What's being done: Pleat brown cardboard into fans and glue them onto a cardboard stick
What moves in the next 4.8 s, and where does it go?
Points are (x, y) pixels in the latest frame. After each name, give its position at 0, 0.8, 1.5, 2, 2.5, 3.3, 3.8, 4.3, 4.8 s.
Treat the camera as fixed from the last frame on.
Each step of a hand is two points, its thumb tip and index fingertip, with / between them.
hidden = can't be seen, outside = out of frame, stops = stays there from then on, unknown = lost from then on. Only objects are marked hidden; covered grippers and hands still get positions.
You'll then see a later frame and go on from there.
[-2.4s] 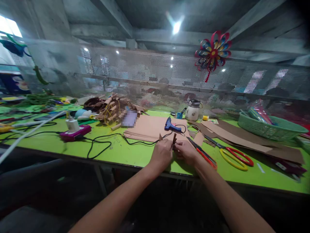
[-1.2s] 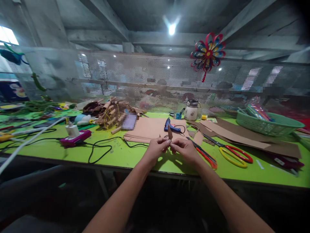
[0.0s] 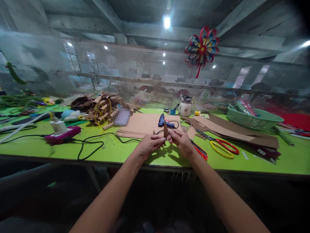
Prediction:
small pleated brown cardboard fan: (166, 131) (170, 135) (171, 132) stops
left hand: (166, 140)/(167, 140) (147, 136)/(147, 138) (148, 138)/(149, 140) (150, 139)/(150, 142) (154, 143)/(154, 146) (133, 108)/(129, 109) (132, 109)/(128, 108) (151, 115)/(151, 117) (149, 120)/(149, 119)
right hand: (170, 133)/(168, 137) (168, 133)/(172, 137) (156, 142)/(158, 142) (166, 135)/(167, 138) (162, 137)/(165, 138) (162, 135)/(160, 138) (161, 136)/(160, 138) (161, 136)/(160, 139) (172, 123)/(173, 128)

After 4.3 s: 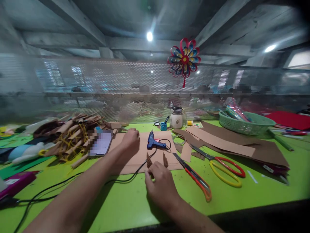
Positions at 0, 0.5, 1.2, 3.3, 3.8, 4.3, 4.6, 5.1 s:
short cardboard stick with spread fan: hidden (114, 128) (114, 128) (131, 121) (121, 116) (122, 125) (122, 130) (122, 130)
left hand: (138, 136)/(138, 138) (135, 144)/(137, 142) (135, 154)/(136, 157) (125, 136)/(124, 138) (122, 128)/(119, 130) unknown
right hand: (149, 173)/(148, 177) (162, 150)/(164, 157) (149, 156)/(151, 163) (150, 159)/(150, 166) (151, 159)/(150, 164) (140, 174)/(141, 177) (139, 181)/(142, 183) (151, 187)/(155, 187)

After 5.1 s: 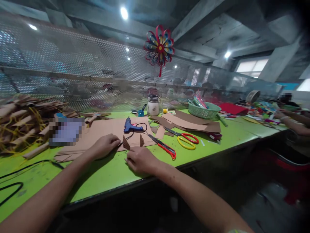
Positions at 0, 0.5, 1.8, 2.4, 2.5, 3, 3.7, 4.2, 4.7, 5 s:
long cardboard stick with pleated tail and yellow string: (39, 150) (39, 150) (39, 150) (39, 150) (39, 150) (39, 150) (39, 150) (66, 134) (71, 125) (74, 120)
smartphone with lit screen: (67, 132) (67, 132) (67, 132) (67, 132) (67, 132) (68, 132) (58, 152) (53, 160) stops
orange and black utility knife: (163, 146) (163, 146) (163, 146) (158, 144) (158, 142) (157, 129) (159, 129) (159, 130) (167, 137) (167, 137)
left hand: (121, 141)/(119, 145) (122, 144)/(121, 146) (104, 149)/(106, 151) (100, 155)/(100, 156) (98, 152)/(96, 156) (79, 140)/(62, 134) (61, 162)/(45, 154) (53, 138)/(48, 143) unknown
right hand: (127, 160)/(131, 161) (158, 130)/(157, 134) (143, 121)/(146, 122) (160, 146)/(165, 147) (165, 148)/(167, 149) (157, 133)/(158, 131) (161, 132)/(161, 132) (160, 134)/(159, 135) stops

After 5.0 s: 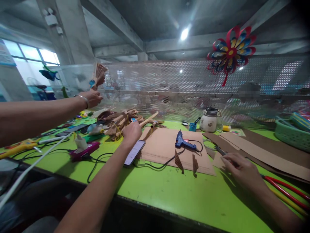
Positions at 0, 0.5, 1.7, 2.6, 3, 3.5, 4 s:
long cardboard stick with pleated tail and yellow string: (143, 123) (151, 101) (196, 130) (194, 138) (198, 133) (198, 138) (197, 138)
left hand: (139, 127)/(136, 127) (150, 109)/(150, 106) (197, 144)/(194, 136) (196, 146)/(196, 147) (192, 145)/(189, 138) (197, 148)/(197, 143) (196, 147)/(198, 148)
right hand: (224, 160)/(222, 161) (224, 160)/(221, 161) (191, 138)/(189, 140) (194, 145)/(193, 148) (198, 142)/(195, 145) (197, 143)/(194, 144) (203, 139)/(196, 144)

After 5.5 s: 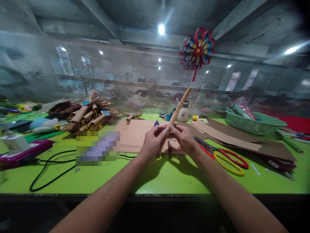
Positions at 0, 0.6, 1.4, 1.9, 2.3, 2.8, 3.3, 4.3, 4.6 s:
long cardboard stick with pleated tail and yellow string: (172, 120) (169, 124) (169, 125) (168, 127) (167, 132) (163, 128) (144, 118) (138, 115) (138, 113)
left hand: (170, 130)/(170, 129) (170, 132)/(170, 130) (171, 134)/(171, 133) (169, 133)/(169, 130) (170, 136)/(171, 132) (166, 133)/(168, 126) (144, 122)/(146, 117) (139, 117)/(139, 114) (139, 116)/(139, 113)
right hand: (170, 127)/(165, 128) (172, 126)/(164, 126) (168, 130)/(165, 131) (167, 131)/(164, 132) (165, 132)/(164, 137) (168, 126)/(167, 137) (182, 121)/(180, 124) (188, 125)/(186, 126) (183, 127)/(182, 128)

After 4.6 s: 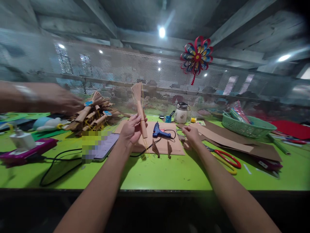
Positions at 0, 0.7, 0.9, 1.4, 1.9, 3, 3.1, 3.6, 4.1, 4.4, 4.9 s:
long cardboard stick with pleated tail and yellow string: (141, 115) (158, 127) (159, 129) (159, 127) (156, 125) (146, 121) (146, 121) (145, 121) (148, 122) (149, 123) (156, 120)
blue hot glue gun: (159, 133) (159, 133) (159, 133) (159, 133) (159, 133) (159, 133) (159, 133) (159, 133) (157, 128) (165, 113) (175, 107)
left hand: (142, 118)/(142, 115) (159, 133)/(160, 129) (159, 135)/(161, 132) (159, 133)/(161, 129) (156, 129)/(158, 125) (146, 123)/(148, 120) stops
right hand: (182, 129)/(181, 129) (176, 131)/(175, 131) (176, 131)/(175, 132) unknown

